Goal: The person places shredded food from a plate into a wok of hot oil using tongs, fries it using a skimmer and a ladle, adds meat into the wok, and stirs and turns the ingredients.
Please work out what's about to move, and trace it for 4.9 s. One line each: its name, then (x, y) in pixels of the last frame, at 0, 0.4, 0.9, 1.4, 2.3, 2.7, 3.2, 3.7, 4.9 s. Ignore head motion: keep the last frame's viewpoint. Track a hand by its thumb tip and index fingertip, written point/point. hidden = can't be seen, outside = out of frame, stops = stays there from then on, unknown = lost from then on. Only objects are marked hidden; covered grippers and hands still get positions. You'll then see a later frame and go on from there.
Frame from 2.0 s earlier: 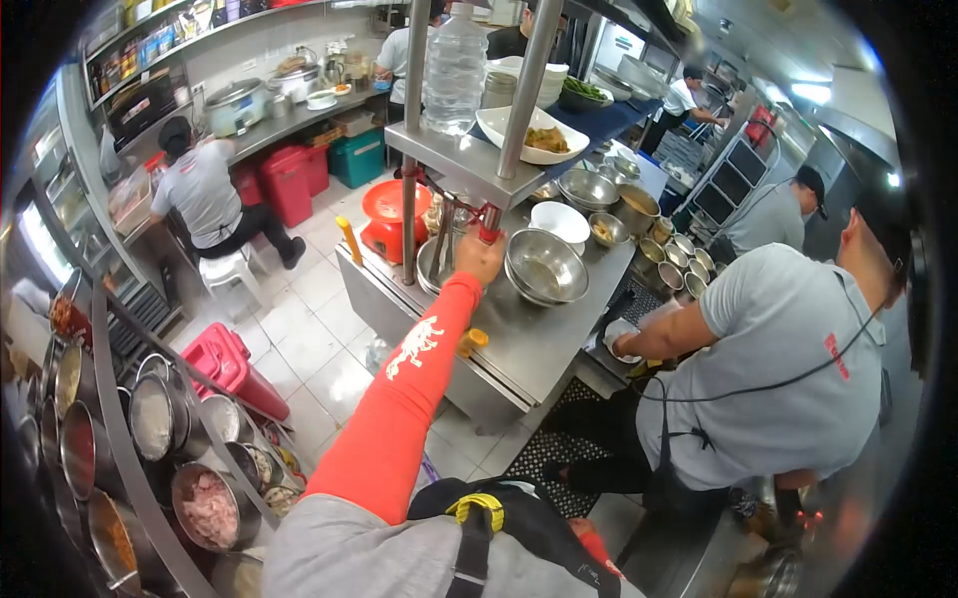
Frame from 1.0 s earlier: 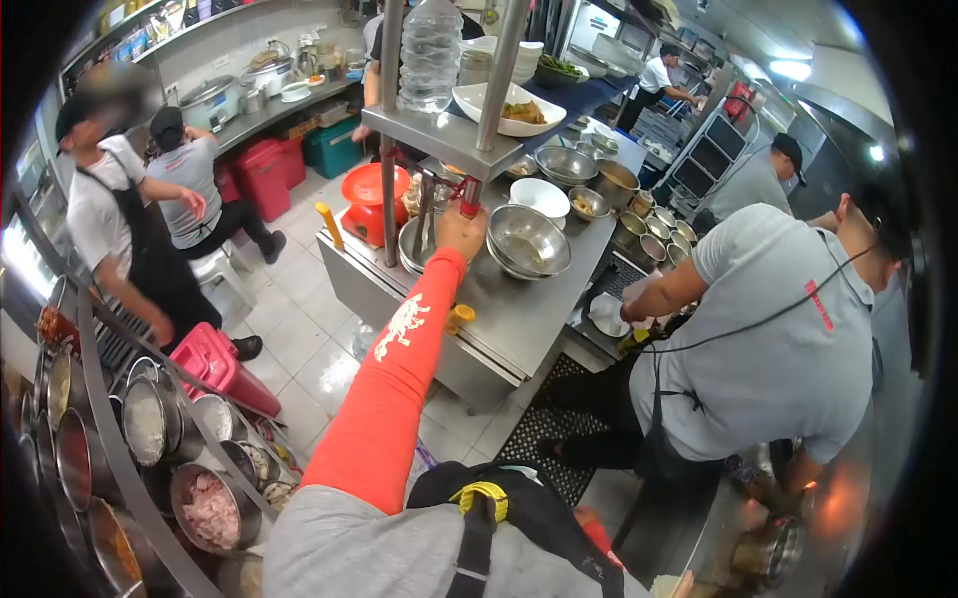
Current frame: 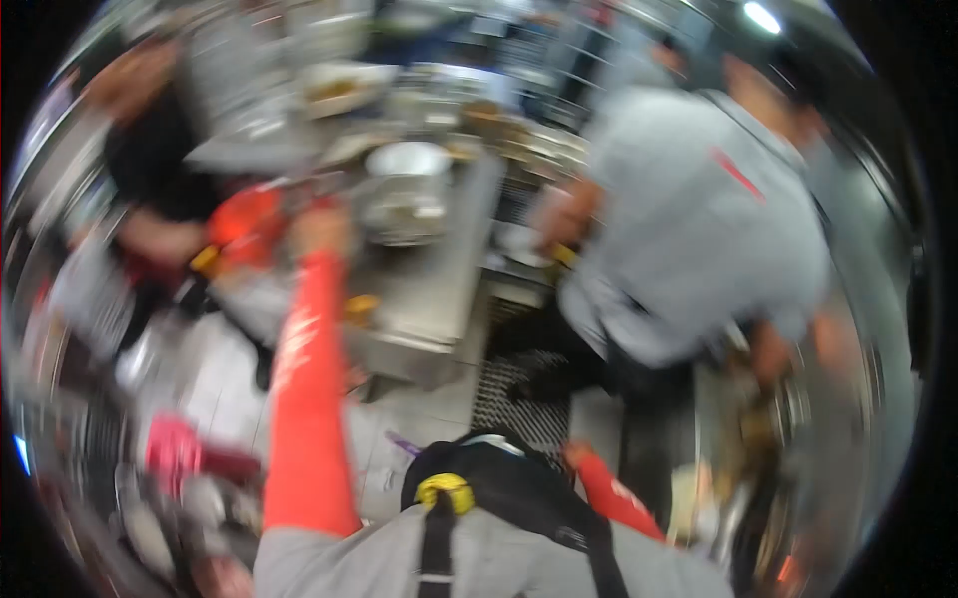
wire mesh skimmer with wooden handle: hidden (776, 520) (776, 520) (776, 520) (784, 525) (812, 527) (811, 538) (825, 515) (802, 533)
left hand: (329, 210)/(321, 219) (328, 200)/(314, 195) (601, 478)/(599, 477) (713, 521)/(708, 518) (754, 535)/(775, 524) (791, 537)/(801, 534) (790, 547)/(794, 544) (803, 520)/(809, 514) (787, 526)/(788, 526)
right hand: (560, 452)/(562, 449) (578, 514)/(577, 516) (585, 592)/(580, 593) outside outside outside outside (623, 593)/(619, 593) outside

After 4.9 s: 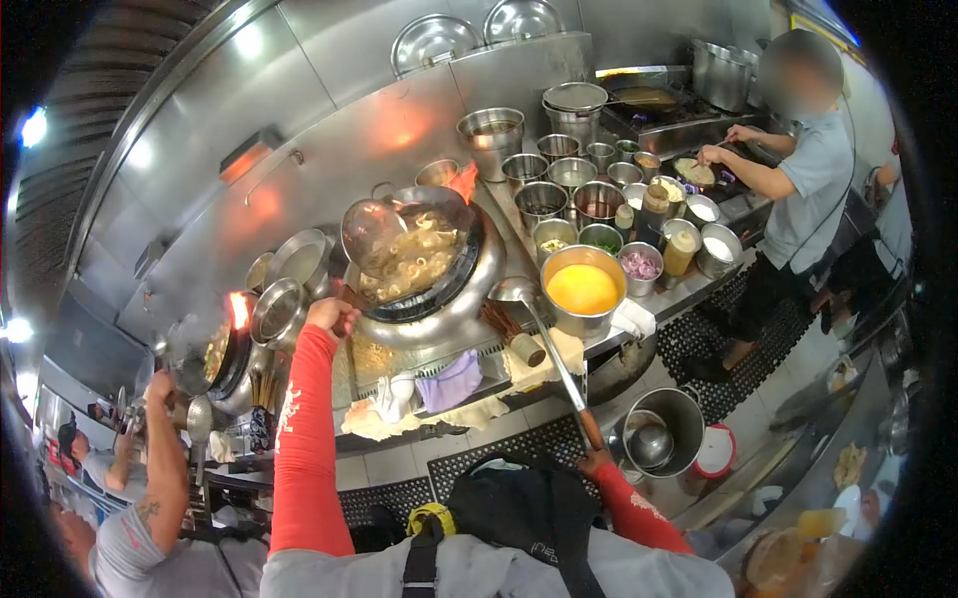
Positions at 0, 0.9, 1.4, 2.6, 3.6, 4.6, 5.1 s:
wire mesh skimmer with wooden handle: (364, 251) (350, 255) (342, 249) (382, 273) stops
left hand: (348, 309)/(351, 302) (336, 336)/(330, 314) (343, 325)/(344, 311) (397, 370)/(392, 354) (479, 425)/(474, 423) (441, 505)/(439, 505) (422, 531)/(422, 530)
right hand: (575, 463)/(587, 460) (603, 471)/(612, 468) (632, 480)/(635, 481) (646, 464)/(650, 462) (637, 508)/(638, 509) (618, 484)/(620, 479) (489, 435)/(492, 429)

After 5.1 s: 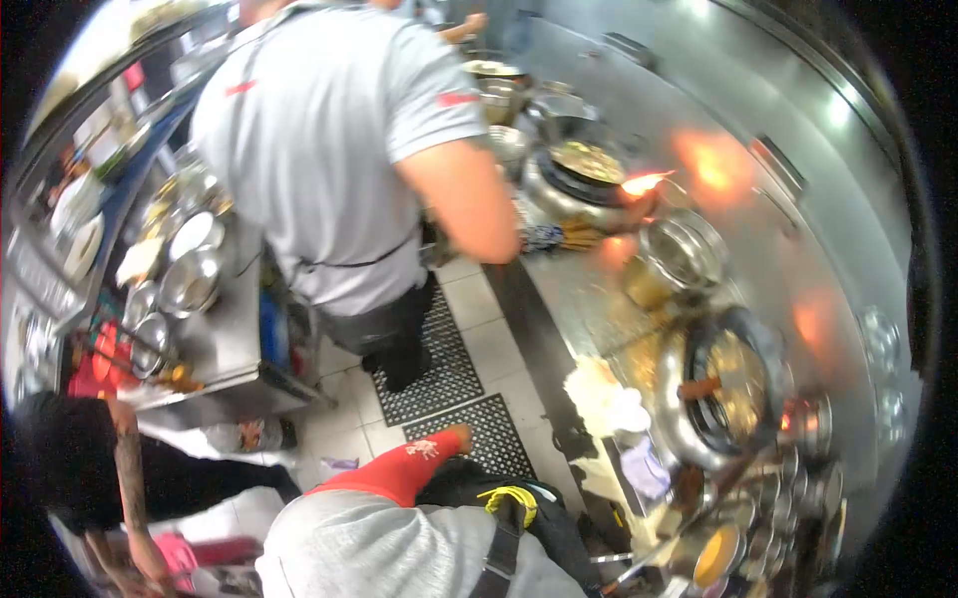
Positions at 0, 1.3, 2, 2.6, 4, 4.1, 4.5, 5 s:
wire mesh skimmer with wooden handle: (729, 383) (729, 383) (729, 383) (729, 383) (729, 383) (742, 373) (753, 328) (780, 392)
left hand: (468, 445)/(465, 441) (356, 471)/(351, 473) (478, 429)/(477, 424) (487, 463)/(480, 460) (694, 396)/(721, 375) (706, 393)/(729, 374) (724, 360)/(726, 355) (750, 411)/(756, 399)
right hand: (599, 513)/(600, 510) (519, 458)/(525, 460) (543, 568)/(540, 572) (548, 583)/(549, 585) (519, 576)/(520, 579) (513, 586)/(512, 589) outside/(521, 597) outside

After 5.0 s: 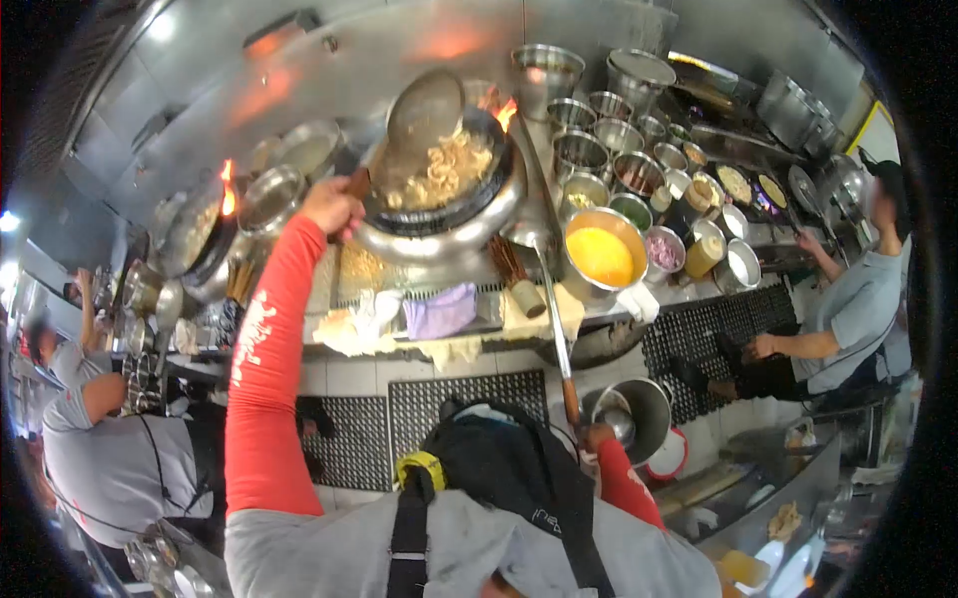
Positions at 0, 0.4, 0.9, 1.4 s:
wire mesh skimmer with wooden handle: (404, 135) (409, 172) (410, 149) (367, 140)
left hand: (360, 207)/(365, 188) (356, 231)/(367, 205) (364, 211)/(370, 192) (331, 221)/(336, 200)
right hand: (586, 442)/(587, 440) (591, 398)/(588, 403) (589, 380)/(586, 378) (577, 379)/(578, 373)

